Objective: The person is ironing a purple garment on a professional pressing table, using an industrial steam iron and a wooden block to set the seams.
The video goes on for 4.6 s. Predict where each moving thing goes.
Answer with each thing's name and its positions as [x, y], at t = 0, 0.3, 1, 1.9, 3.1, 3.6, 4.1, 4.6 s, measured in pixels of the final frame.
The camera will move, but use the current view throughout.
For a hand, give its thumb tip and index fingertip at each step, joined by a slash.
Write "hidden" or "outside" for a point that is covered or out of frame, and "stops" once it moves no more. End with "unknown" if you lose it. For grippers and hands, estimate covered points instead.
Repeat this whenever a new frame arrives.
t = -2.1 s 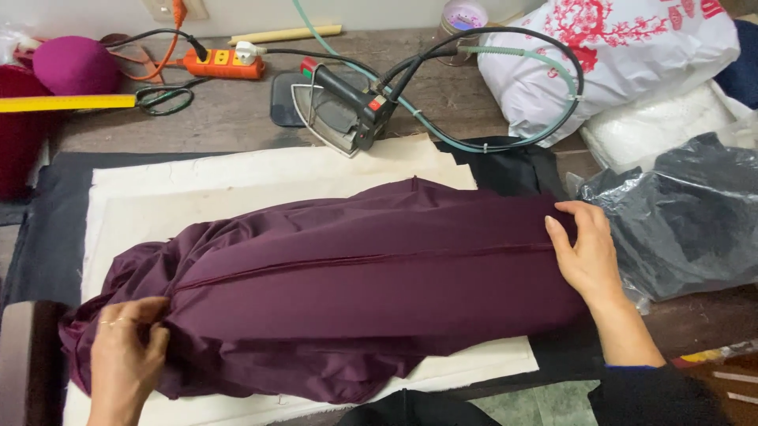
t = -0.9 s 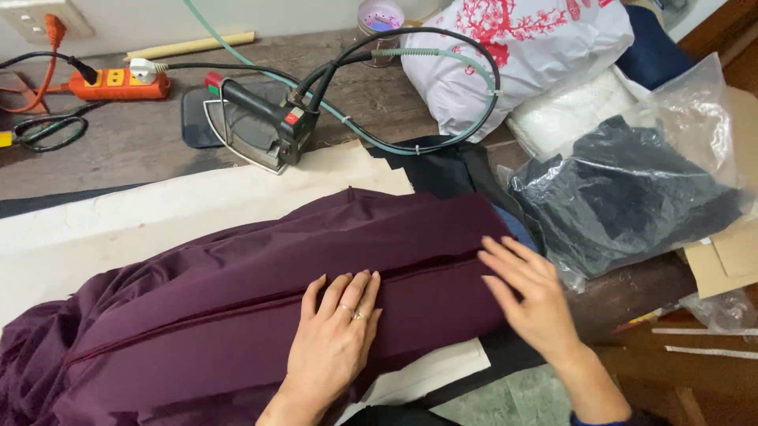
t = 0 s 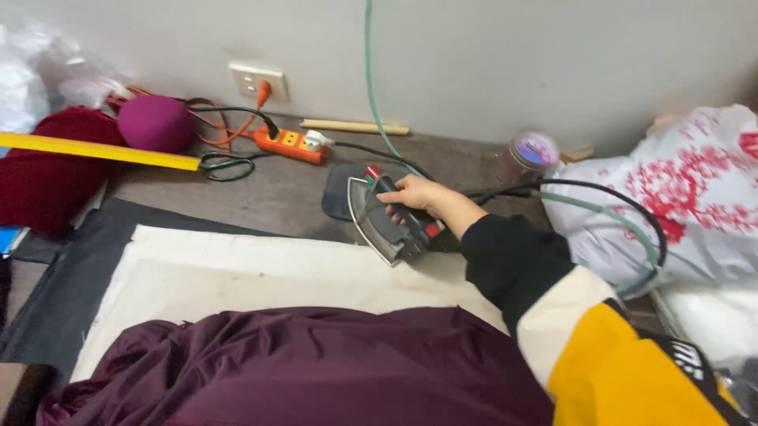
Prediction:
purple garment: [314, 379] [314, 379] outside outside [343, 425] [329, 410] stops
industrial steam iron: [393, 219] [405, 238] outside outside outside outside outside outside
wooden pressing block: [17, 391] [17, 391] [17, 391] [17, 391] [17, 391] [17, 391] outside [157, 400]
right hand: [376, 204]/[390, 200] [392, 210]/[408, 220] outside outside outside outside outside outside

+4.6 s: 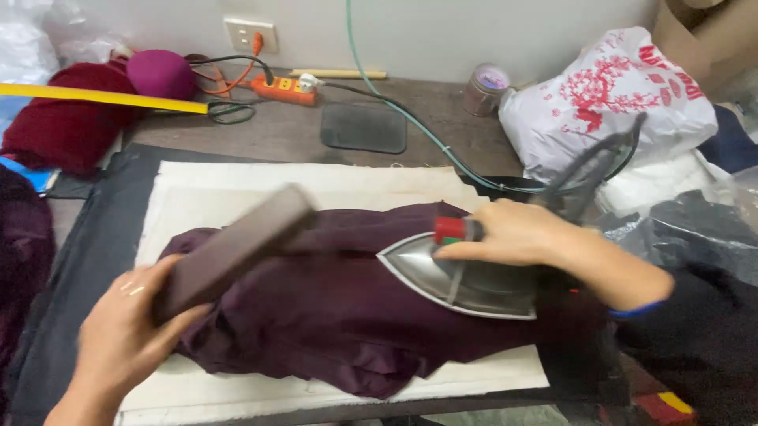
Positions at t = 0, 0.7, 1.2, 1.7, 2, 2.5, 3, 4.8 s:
purple garment: [361, 298] [361, 298] [361, 298] [361, 298] [361, 298] [361, 298] [385, 294] [371, 258]
industrial steam iron: [468, 275] [665, 276] [535, 159] [391, 150] [396, 145] stops
wooden pressing block: [225, 258] [447, 230] [542, 253] [495, 224] [459, 202] [82, 276] [111, 290] [111, 290]
left hand: [207, 313]/[184, 264] [426, 266]/[423, 217] [520, 285]/[530, 242] unknown
right hand: [436, 255]/[483, 249] [656, 235]/[696, 260] [525, 133]/[533, 137] [378, 130]/[391, 120] [486, 143]/[475, 142] [519, 223]/[511, 224] [394, 239]/[399, 234] [658, 228]/[651, 233]

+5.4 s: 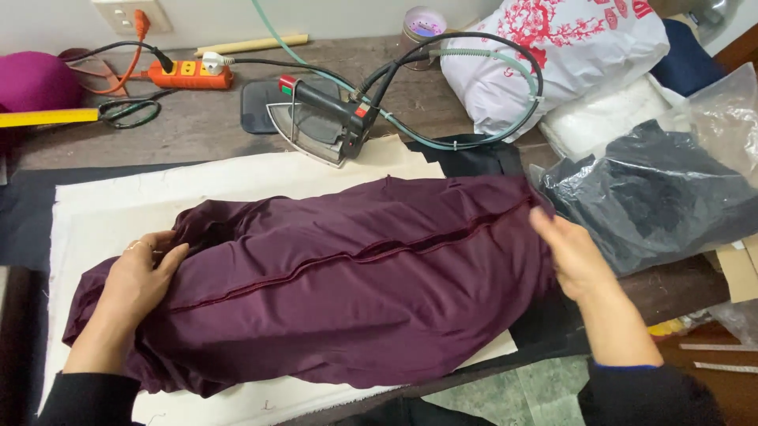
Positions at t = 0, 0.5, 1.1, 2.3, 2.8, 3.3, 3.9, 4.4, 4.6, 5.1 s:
purple garment: [332, 278] [336, 281] [341, 280] [340, 282] [334, 280] [332, 281] [326, 282] [256, 249] [248, 247] [302, 274]
industrial steam iron: [322, 121] [322, 121] [322, 121] [322, 121] [322, 121] [322, 121] [322, 121] [316, 124] [307, 121] [433, 173]
left hand: [185, 248]/[173, 237] [146, 269]/[151, 272] [102, 270]/[104, 278] [121, 274]/[135, 274] [265, 276]/[275, 249] [243, 306]/[231, 272] [195, 298]/[180, 271] [205, 289]/[215, 267] [204, 286]/[215, 264] [221, 288]/[217, 261]
right hand: [535, 212]/[531, 224] [586, 220]/[598, 220] [522, 181]/[526, 182] [507, 189]/[509, 183] [480, 211]/[473, 187] [527, 224]/[529, 195] [487, 164]/[485, 147] [293, 100]/[309, 98] [269, 94]/[298, 104] [422, 134]/[463, 140]

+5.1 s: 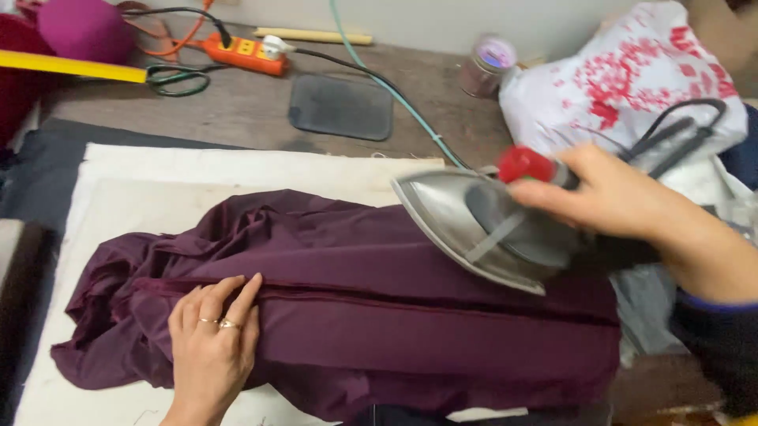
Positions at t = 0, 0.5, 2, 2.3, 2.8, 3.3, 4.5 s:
purple garment: [343, 308] [358, 322] [262, 406] stops
industrial steam iron: [503, 231] [595, 361] [235, 345] [186, 337] [437, 348] [601, 330] [364, 137]
wooden pressing block: [12, 278] [12, 278] [12, 278] outside outside [306, 312] [312, 295]
left hand: [255, 305]/[258, 277] [339, 322]/[345, 291] [116, 312]/[125, 291] [10, 346]/outside [24, 337]/outside [287, 344]/[308, 284] [394, 300]/[409, 280]
right hand: [511, 194]/[553, 210] [602, 351]/[603, 354] [182, 316]/[257, 310] [90, 334]/[200, 297] [414, 326]/[472, 330] [601, 278]/[660, 323] [384, 131]/[390, 116]

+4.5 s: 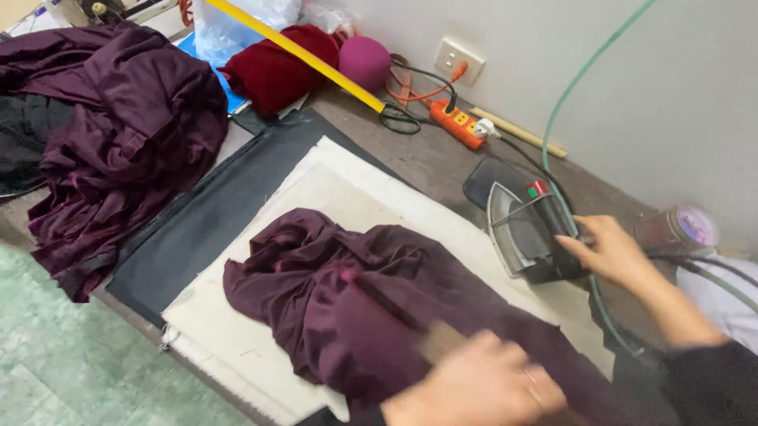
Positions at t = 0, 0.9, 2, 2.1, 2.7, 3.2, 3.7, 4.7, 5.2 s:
purple garment: [409, 310] [409, 310] [489, 415] [488, 424] [496, 417] [485, 407] outside stops
wooden pressing block: [456, 349] [198, 242] stops
left hand: [523, 403]/[548, 394] [355, 388]/[336, 371] [408, 375]/[413, 370] [336, 292]/[345, 276] [403, 259]/[397, 258] [341, 298]/[338, 282] [335, 336]/[326, 339] [366, 260]/[358, 267] [312, 263]/[306, 269]
right hand: [561, 241]/[570, 230] [559, 405]/[563, 399] outside outside outside outside outside outside outside

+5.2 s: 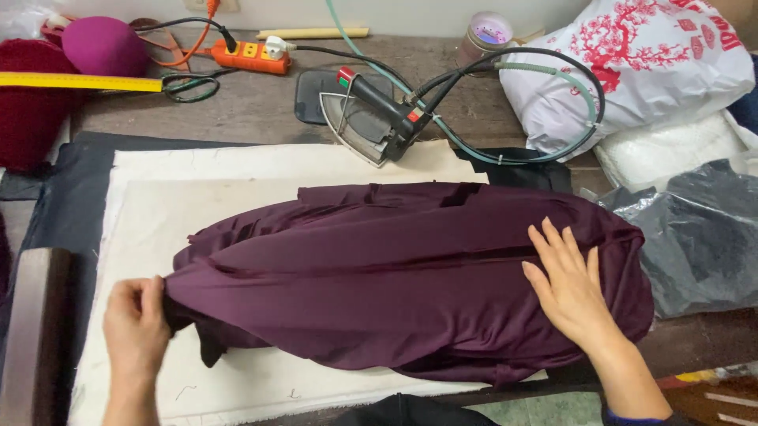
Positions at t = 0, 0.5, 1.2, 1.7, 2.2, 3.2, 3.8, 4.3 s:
left hand: [166, 281]/[168, 290] [256, 234]/[243, 238] [194, 286]/[200, 290] [161, 261]/[158, 287] [192, 305]/[206, 334] [293, 300]/[294, 282] [276, 290]/[275, 264] [227, 262]/[217, 269]
right hand: [530, 266]/[531, 228] [519, 226]/[517, 206] [493, 340]/[510, 264] [573, 354]/[553, 284] [553, 355]/[554, 285] [522, 295]/[519, 249] stops

